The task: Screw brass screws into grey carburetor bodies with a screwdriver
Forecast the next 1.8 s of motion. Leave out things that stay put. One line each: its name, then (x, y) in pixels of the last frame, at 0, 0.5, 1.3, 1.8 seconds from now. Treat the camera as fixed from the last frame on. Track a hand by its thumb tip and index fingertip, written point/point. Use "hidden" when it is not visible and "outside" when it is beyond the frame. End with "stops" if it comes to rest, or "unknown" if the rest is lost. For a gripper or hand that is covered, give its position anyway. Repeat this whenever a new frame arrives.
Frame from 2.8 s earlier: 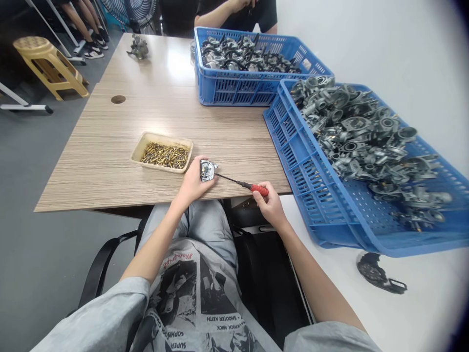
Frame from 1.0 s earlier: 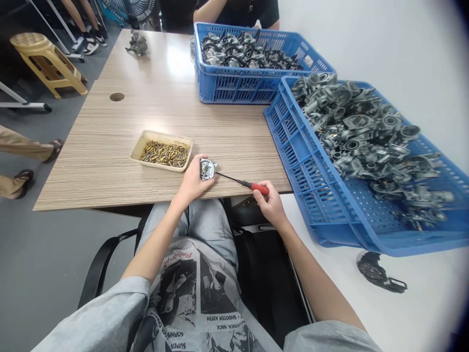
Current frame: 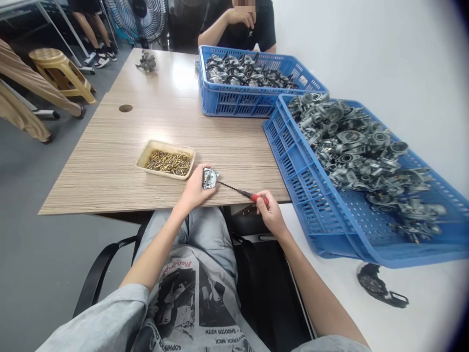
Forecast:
red-handled screwdriver: (246, 195) (251, 191) (253, 186) (238, 193)
left hand: (216, 185)/(212, 168) (217, 185)/(212, 169) (213, 179)/(209, 165) (208, 175)/(207, 159)
right hand: (257, 198)/(257, 200) (263, 195)/(261, 199) (265, 189)/(262, 194) (243, 192)/(239, 199)

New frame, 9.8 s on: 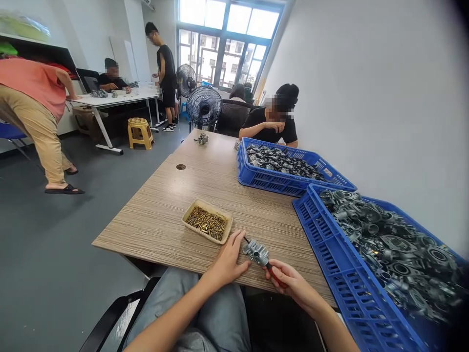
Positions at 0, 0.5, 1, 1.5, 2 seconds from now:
red-handled screwdriver: (270, 268) (267, 259) (278, 246) (274, 247) (274, 245)
grey carburetor body: (257, 252) (253, 247) (267, 232) (262, 238) (263, 236)
left hand: (247, 263)/(246, 231) (246, 259)/(242, 227) (247, 259)/(244, 229) (250, 263)/(250, 251) (249, 262)/(251, 254)
right hand: (269, 266)/(262, 267) (270, 261)/(267, 267) (274, 247)/(275, 255) (273, 247)/(275, 258) (270, 244)/(271, 252)

